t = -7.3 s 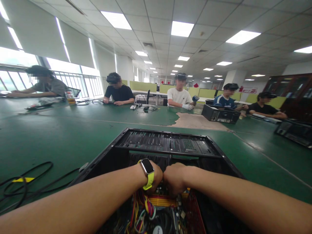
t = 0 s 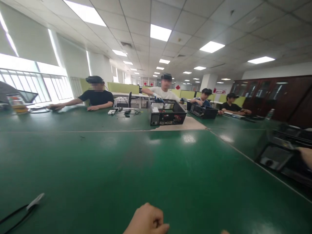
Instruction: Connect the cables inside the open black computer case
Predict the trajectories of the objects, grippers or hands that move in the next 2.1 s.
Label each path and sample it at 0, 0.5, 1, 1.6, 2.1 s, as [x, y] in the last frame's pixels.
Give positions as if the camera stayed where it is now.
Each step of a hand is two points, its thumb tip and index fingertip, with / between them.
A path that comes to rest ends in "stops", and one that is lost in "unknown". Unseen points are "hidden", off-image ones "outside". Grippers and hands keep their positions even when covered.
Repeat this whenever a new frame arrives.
black computer case with blue fan: [288, 156] [231, 165] [213, 194] [208, 207] [191, 168]
twisted yellow, red and black cable: hidden hidden [202, 175] [192, 175] [185, 158]
left hand: [167, 228]/outside [158, 208]/[147, 221] [196, 146]/[193, 149] [191, 197]/[186, 192] [156, 187]/[163, 174]
right hand: outside [232, 167]/[235, 155] [193, 158]/[196, 161] [201, 193]/[199, 188] unknown

